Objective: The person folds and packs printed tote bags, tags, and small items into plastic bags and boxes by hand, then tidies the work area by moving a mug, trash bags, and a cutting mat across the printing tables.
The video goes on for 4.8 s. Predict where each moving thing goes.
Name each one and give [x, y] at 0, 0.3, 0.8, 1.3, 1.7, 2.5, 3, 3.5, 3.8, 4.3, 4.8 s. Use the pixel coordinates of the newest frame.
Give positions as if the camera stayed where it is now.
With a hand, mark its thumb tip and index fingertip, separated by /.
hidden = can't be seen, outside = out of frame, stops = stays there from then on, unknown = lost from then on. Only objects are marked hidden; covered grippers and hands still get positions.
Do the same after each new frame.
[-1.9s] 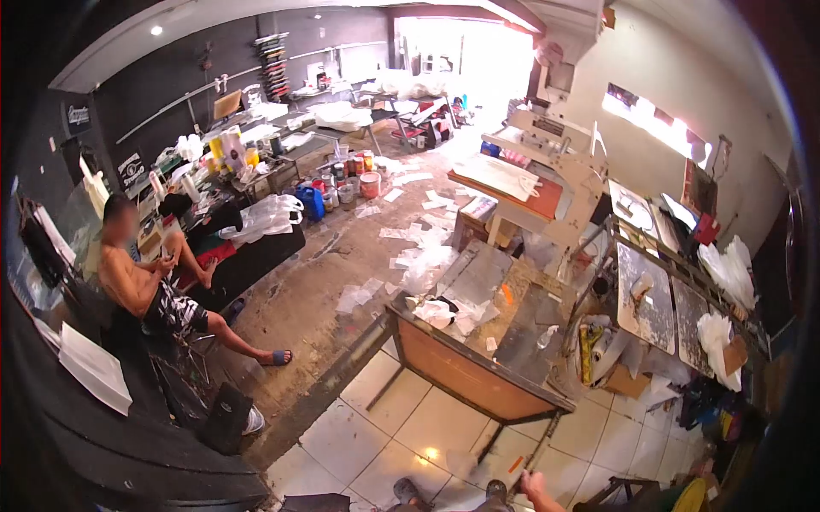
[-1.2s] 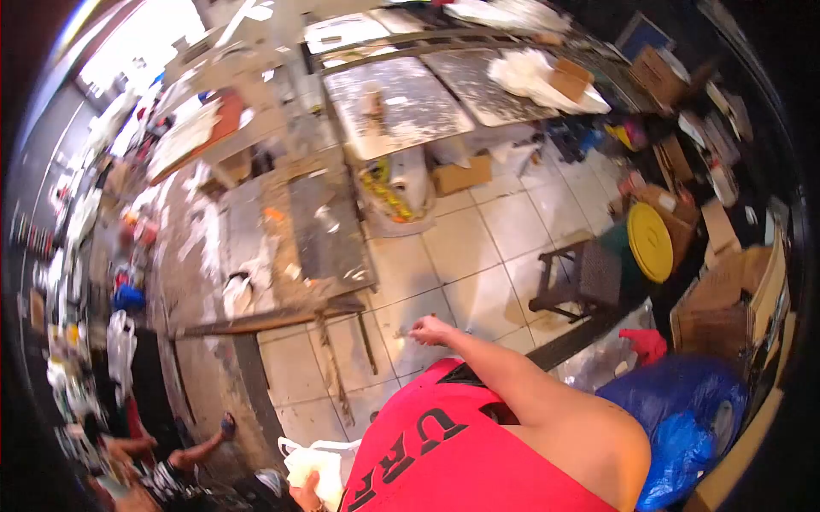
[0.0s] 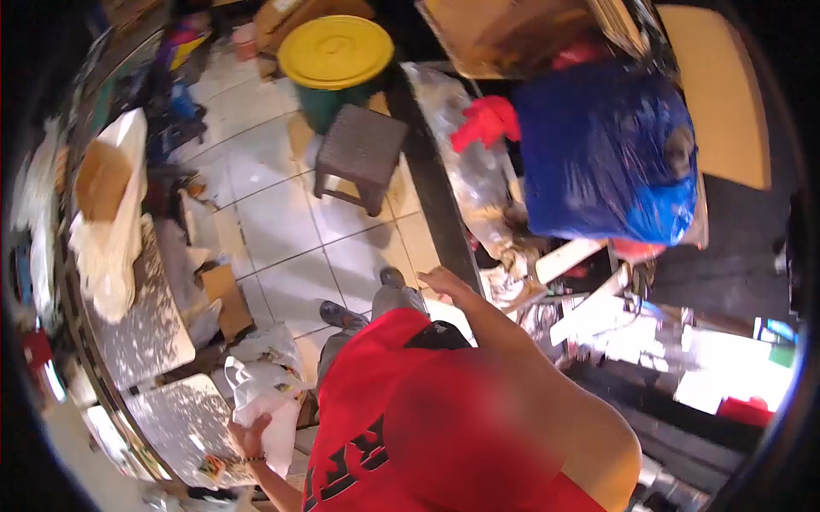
small white tote bag: [266, 416] [275, 401] [331, 377] [340, 354] [340, 344] [321, 227] [522, 234] [499, 278] [489, 259] [501, 230] [482, 234]
long crumpled clear plastic bag: [459, 141] [459, 141] [459, 141] [450, 127] [449, 136] [400, 118] [435, 140] [456, 155] stops
left hand: [269, 419]/[250, 406] [281, 398]/[261, 383] [334, 376]/[310, 360] [346, 356]/[322, 351] [341, 340]/[319, 330] [353, 251]/[321, 213] [524, 279]/[519, 232] [501, 292]/[512, 253] [480, 273]/[502, 253] [496, 236]/[513, 236] [490, 238]/[512, 231]
right hand: [418, 274]/[431, 287] [439, 283]/[443, 295] [469, 216]/[473, 221] [462, 169]/[465, 170] [462, 170]/[463, 174] [353, 191]/[339, 176] [527, 242]/[488, 236] [517, 246]/[484, 238] [514, 266]/[485, 249] [471, 360]/[462, 357] [357, 392]/[347, 389]

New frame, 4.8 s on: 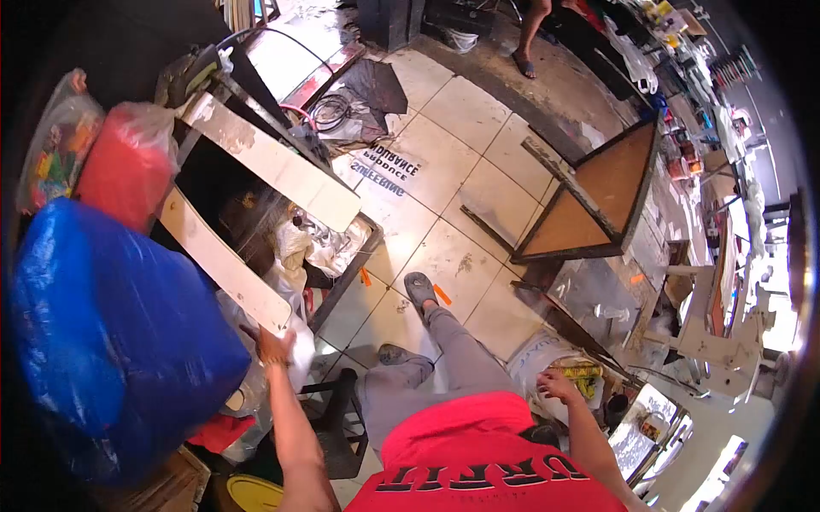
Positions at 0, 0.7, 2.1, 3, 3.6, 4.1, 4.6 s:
small white tote bag: [295, 348] [502, 163] outside [628, 16] [684, 94] [685, 152] [667, 169]
left hand: [291, 335]/[264, 313] [508, 188]/[491, 128] outside [627, 13]/[635, 26] [685, 94]/[689, 102] [689, 156]/[682, 161] [671, 177]/[661, 176]
right hand: [538, 374]/[538, 376] [526, 209]/[520, 212] [574, 73]/[570, 88] [623, 84]/[625, 100] [648, 92]/[641, 83] [671, 171]/[671, 178] [657, 226]/[657, 231]

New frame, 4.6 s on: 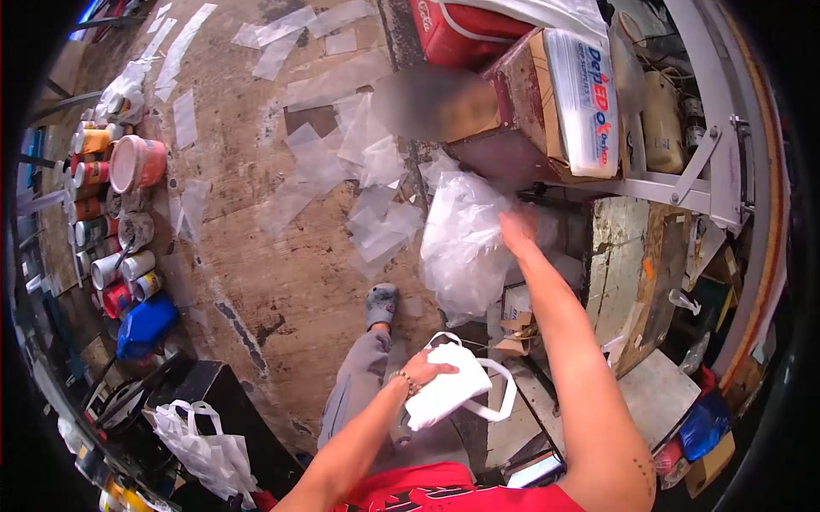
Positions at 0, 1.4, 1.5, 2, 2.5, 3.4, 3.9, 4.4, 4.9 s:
large clear trash bag: [471, 243] [550, 436] [544, 447] [538, 509] outside outside [596, 507] [665, 452] [680, 395]
left hand: [460, 368]/[445, 353] [542, 482]/[552, 476] outside/[562, 510] outside outside outside outside [685, 483]/[684, 481] [703, 432]/[703, 429]
right hand: [504, 227]/[503, 213] outside outside outside outside outside outside [668, 510]/[674, 501] [700, 447]/[708, 440]

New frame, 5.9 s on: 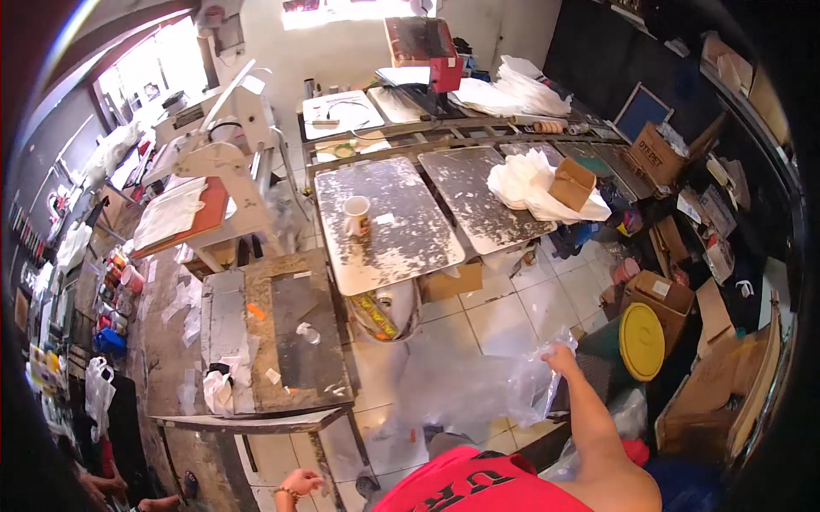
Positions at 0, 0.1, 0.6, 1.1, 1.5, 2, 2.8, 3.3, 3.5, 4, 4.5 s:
large clear trash bag: [480, 384] [491, 377] [525, 320] stops
black power cord: [352, 110] [352, 110] [352, 110] [352, 110] [352, 110] [365, 117] [361, 126] [352, 127] stops
left hand: [321, 475]/[320, 477] [333, 457]/[332, 461] [397, 253]/[394, 253] [363, 135]/[358, 140] [337, 118]/[328, 116] [334, 104]/[331, 104] [337, 133]/[332, 138] [417, 128]/[416, 128] [496, 155]/[497, 152] [547, 180]/[543, 171] [538, 163]/[536, 159]
right hand: [542, 357]/[549, 347] [559, 343]/[565, 332] [564, 295]/[566, 285] [443, 186]/[446, 187] [431, 183]/[437, 183] [431, 180]/[437, 180] [435, 179]/[440, 180] [481, 196]/[482, 201] [525, 245]/[527, 249] [587, 343]/[584, 352] [567, 237]/[565, 244]

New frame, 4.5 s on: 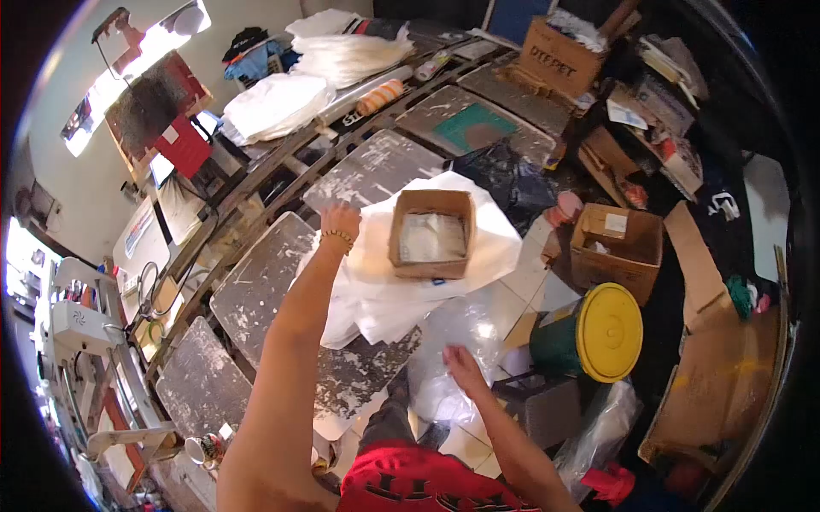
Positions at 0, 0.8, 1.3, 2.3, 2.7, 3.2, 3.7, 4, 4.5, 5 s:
stack of white tote bags: [400, 269] [397, 300] [401, 354] outside outside outside outside stops
small open cardboard box: [432, 234] [434, 242] [411, 288] outside outside outside outside stops
white printed mug: [205, 449] [205, 449] [205, 449] [205, 449] [205, 449] [205, 449] [205, 449] [205, 449] [190, 463] [210, 495]
left hand: [359, 223]/[354, 213] [371, 261]/[352, 251] [344, 342]/[331, 319] outside outside outside outside [204, 493]/[196, 483] [189, 483]/[195, 480] [211, 501]/[221, 508]
right hand: [448, 353]/[450, 353] [436, 298]/[434, 298] [440, 345]/[433, 342] outside outside outside outside [256, 511]/[265, 510] [268, 503]/[273, 495] [269, 503]/[272, 495]

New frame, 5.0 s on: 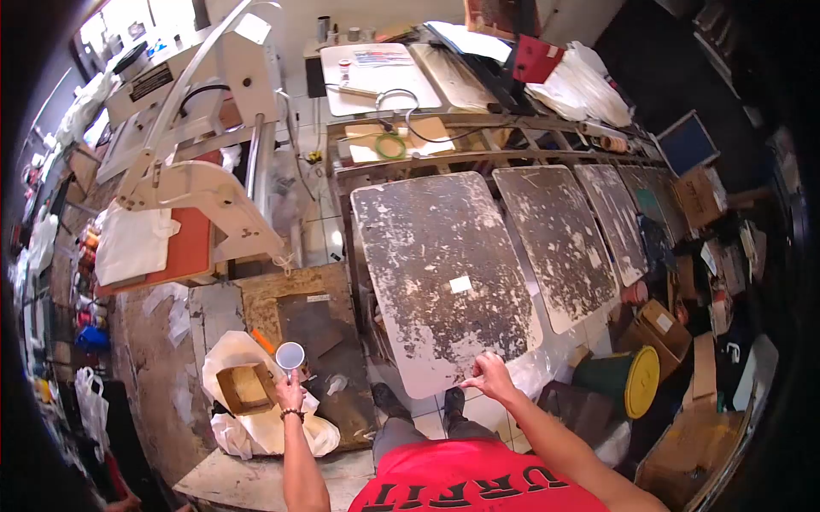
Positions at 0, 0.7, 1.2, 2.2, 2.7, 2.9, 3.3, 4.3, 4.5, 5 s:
white printed mug: [291, 358] [394, 198] [427, 79] stops
coiled green charging cable: [391, 146] [391, 146] [391, 146] [391, 146] [392, 140] [390, 125] [391, 230] hidden hidden hidden
flat brown paper packet: [400, 140] [400, 140] [400, 140] [400, 140] [399, 142] [403, 127] [486, 197] [400, 201] [390, 105] [397, 61]
left hand: [294, 367]/[297, 383] [388, 216]/[389, 224] [425, 85]/[421, 90] [393, 133]/[382, 128] [381, 128]/[376, 126] [375, 113]/[373, 112] [393, 218]/[390, 208] [414, 211]/[403, 209] [396, 108]/[384, 102] [370, 45]/[365, 46]
right hand: [463, 386]/[479, 374] [510, 263]/[515, 256] [513, 204]/[517, 197] [484, 156]/[486, 148] [438, 138]/[440, 139] [445, 121]/[439, 124] [535, 189]/[531, 181] [481, 278]/[483, 281] [482, 239]/[491, 241] [478, 235]/[492, 235]

